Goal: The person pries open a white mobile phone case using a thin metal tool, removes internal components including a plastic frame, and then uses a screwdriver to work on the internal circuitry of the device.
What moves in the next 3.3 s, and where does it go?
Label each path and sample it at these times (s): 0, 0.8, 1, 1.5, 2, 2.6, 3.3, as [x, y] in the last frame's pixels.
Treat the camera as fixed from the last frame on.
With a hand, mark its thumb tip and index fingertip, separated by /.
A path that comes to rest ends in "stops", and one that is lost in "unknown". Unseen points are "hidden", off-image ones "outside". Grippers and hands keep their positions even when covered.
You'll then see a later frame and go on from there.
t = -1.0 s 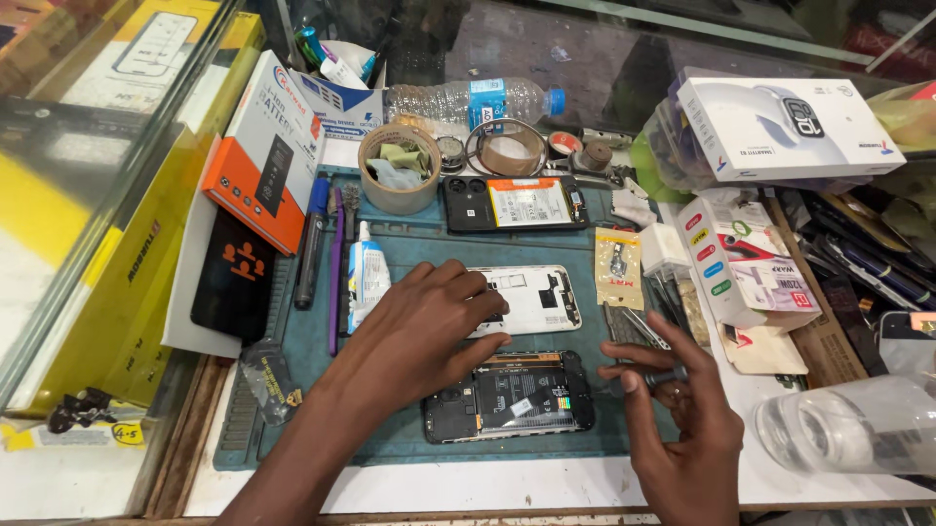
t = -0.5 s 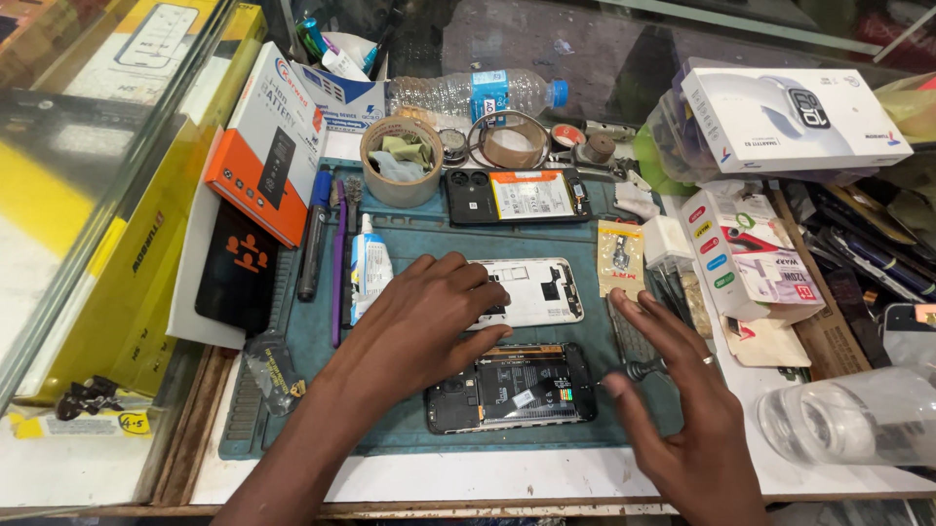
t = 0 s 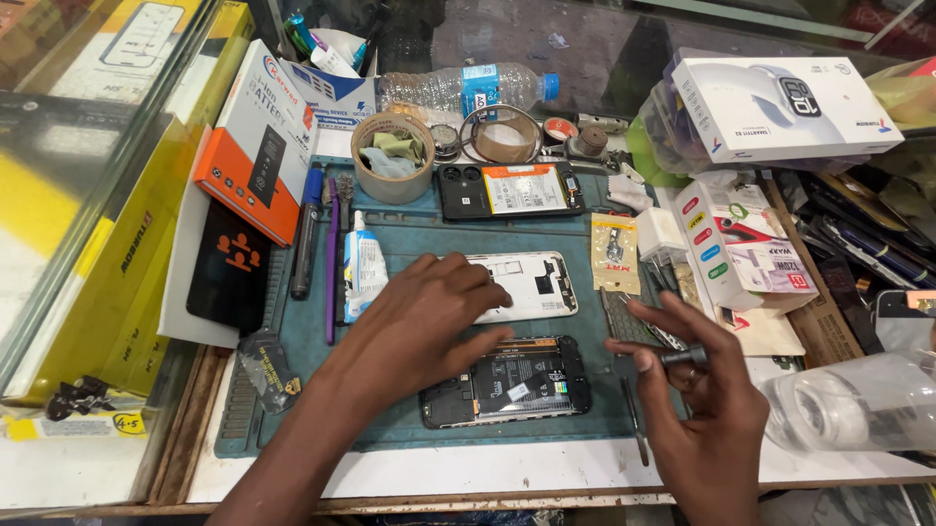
small grey precision screwdriver: [668, 359] [655, 366] [656, 368] [619, 347] [672, 406] [646, 405] [627, 402]
left hand: [507, 343]/[500, 311] [520, 381]/[517, 336] [518, 380]/[515, 334] [527, 367]/[518, 357] [488, 301]/[496, 259] [502, 319]/[503, 282] [503, 329]/[507, 291]
right hand: [642, 357]/[667, 296] [637, 359]/[659, 308] [637, 360]/[660, 308] [613, 338]/[643, 291] [652, 392]/[686, 348] [620, 396]/[645, 352] [602, 404]/[589, 346]

